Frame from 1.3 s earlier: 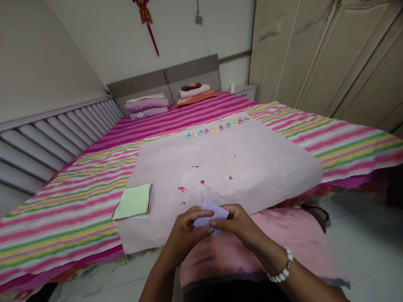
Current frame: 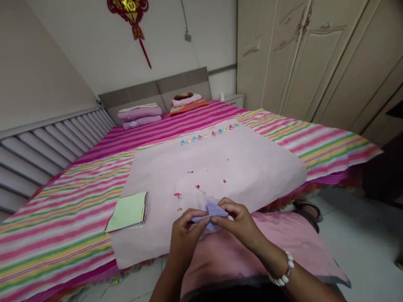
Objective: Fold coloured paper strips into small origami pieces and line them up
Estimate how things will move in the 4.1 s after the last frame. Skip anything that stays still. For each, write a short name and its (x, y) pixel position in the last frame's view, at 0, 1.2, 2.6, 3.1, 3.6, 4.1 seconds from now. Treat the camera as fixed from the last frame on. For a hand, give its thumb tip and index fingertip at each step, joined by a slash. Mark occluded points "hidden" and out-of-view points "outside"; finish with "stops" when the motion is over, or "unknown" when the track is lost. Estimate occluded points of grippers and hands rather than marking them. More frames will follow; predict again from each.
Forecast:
lavender origami paper: (213, 214) (210, 222) (210, 216) (207, 215) (210, 220) (204, 214)
left hand: (208, 217)/(208, 215) (207, 220)/(209, 221) (207, 218)/(209, 219) (209, 216)/(211, 210) (214, 227)/(211, 206) (204, 213)/(196, 200)
right hand: (211, 218)/(216, 220) (209, 220)/(211, 222) (208, 217)/(211, 221) (212, 215)/(208, 220) (218, 216)/(209, 214) (206, 219)/(206, 214)

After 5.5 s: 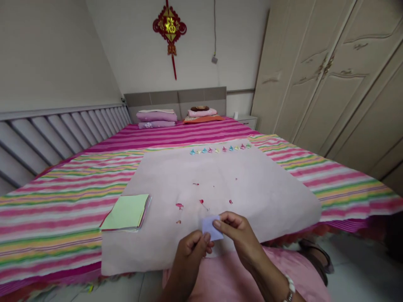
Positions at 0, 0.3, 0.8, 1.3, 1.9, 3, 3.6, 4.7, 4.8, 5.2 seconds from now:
lavender origami paper: (212, 228) (207, 226) (210, 229) (207, 240) (208, 237) (211, 231) (211, 235) (207, 244) (207, 242) (210, 236)
left hand: (210, 232)/(212, 249) (208, 232)/(213, 247) (200, 233)/(199, 218) (207, 242)/(204, 239) (201, 243)/(207, 236) (207, 234)/(208, 235) (193, 224)/(203, 225) (206, 238)/(205, 246) (203, 232)/(206, 243) (206, 238)/(208, 237)
right hand: (214, 222)/(217, 226) (213, 230)/(217, 214) (214, 231)/(214, 227) (209, 240)/(209, 236) (215, 240)/(214, 236) (221, 241)/(215, 212) (215, 235)/(218, 234) (209, 239)/(214, 245) (211, 238)/(217, 244) (217, 227)/(215, 238)

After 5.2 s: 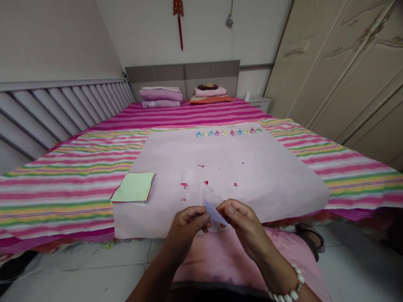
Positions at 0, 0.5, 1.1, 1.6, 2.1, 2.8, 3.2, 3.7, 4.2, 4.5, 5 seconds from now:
lavender origami paper: (215, 214) (216, 216) (213, 214) (213, 208) (212, 208) (208, 214) (213, 211) (214, 219) (211, 222) (210, 222) (211, 225)
left hand: (210, 215)/(212, 215) (211, 216)/(208, 214) (210, 212)/(211, 201) (212, 218)/(215, 214) (210, 211)/(203, 198) (207, 204)/(204, 218) (211, 212)/(205, 203) (212, 221)/(208, 215) (215, 223)/(209, 222) (213, 222)/(209, 221) (210, 219)/(212, 223)
right hand: (222, 206)/(219, 216) (215, 215)/(215, 214) (216, 212)/(210, 209) (215, 207)/(213, 208) (212, 216)/(217, 216) (204, 217)/(208, 230) (209, 215)/(212, 228) (216, 219)/(217, 212) (214, 221)/(215, 219) (211, 225)/(214, 220) (216, 223)/(216, 222)

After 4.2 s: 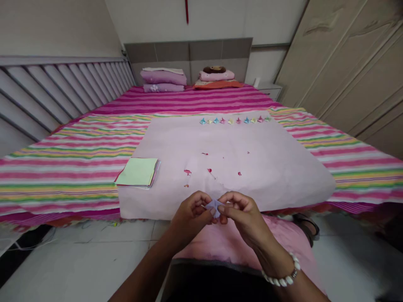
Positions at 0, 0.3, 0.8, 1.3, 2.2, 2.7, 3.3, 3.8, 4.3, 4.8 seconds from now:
lavender origami paper: (215, 207) (214, 208) (215, 211) (214, 205) (213, 199) (207, 206) (211, 211) (214, 207) (213, 203) (213, 203)
left hand: (218, 209)/(212, 207) (216, 207)/(212, 206) (214, 205)/(216, 208) (211, 204)/(212, 199) (207, 202)/(211, 202) (204, 204)/(207, 207) (210, 209)/(211, 215) (213, 200)/(204, 214) (211, 194)/(209, 213) (208, 203)/(208, 198)
right hand: (217, 207)/(219, 205) (215, 210)/(218, 206) (220, 209)/(220, 208) (217, 205)/(221, 199) (213, 201)/(211, 193) (208, 202)/(214, 210) (213, 207)/(216, 212) (217, 202)/(217, 208) (221, 201)/(218, 199) (218, 195)/(218, 196)

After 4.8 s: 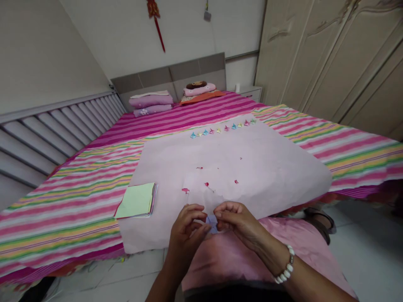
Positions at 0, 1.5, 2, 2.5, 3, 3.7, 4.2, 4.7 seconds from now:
lavender origami paper: (212, 222) (202, 173) (202, 172) (203, 172) (202, 172) (185, 135) stops
left hand: (208, 224)/(207, 219) (198, 173)/(197, 173) (200, 174)/(200, 174) (199, 177)/(202, 175) (197, 179)/(202, 178) (185, 137)/(184, 138) (188, 139)/(185, 138) (188, 140)/(186, 139)
right hand: (215, 213)/(217, 214) (207, 169)/(207, 171) (206, 172)/(205, 173) (209, 171)/(206, 173) (210, 173)/(205, 172) (210, 175)/(207, 167) unknown

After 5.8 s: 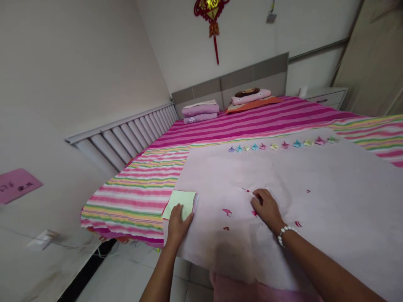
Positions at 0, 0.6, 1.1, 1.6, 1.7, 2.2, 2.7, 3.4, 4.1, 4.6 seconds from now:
light green paper sheet: (180, 204) (175, 202) (162, 200) (227, 207) (248, 227) (263, 242) (268, 263) (277, 268) (257, 253) (249, 243)
left hand: (190, 213)/(184, 205) (179, 209)/(179, 210) (148, 204)/(152, 194) (205, 205)/(210, 198) (220, 210)/(223, 208) (258, 250)/(257, 234) (241, 249)/(245, 236) (252, 262)/(247, 249) (254, 244)/(261, 241) (245, 241)/(253, 236)
right hand: (254, 198)/(252, 195) (254, 197)/(252, 195) (252, 194)/(252, 195) (276, 207)/(259, 201) (293, 217)/(269, 211) (294, 239)/(287, 234) (295, 259)/(285, 247) (294, 259)/(285, 225) (277, 265)/(264, 242) (279, 268)/(272, 235)

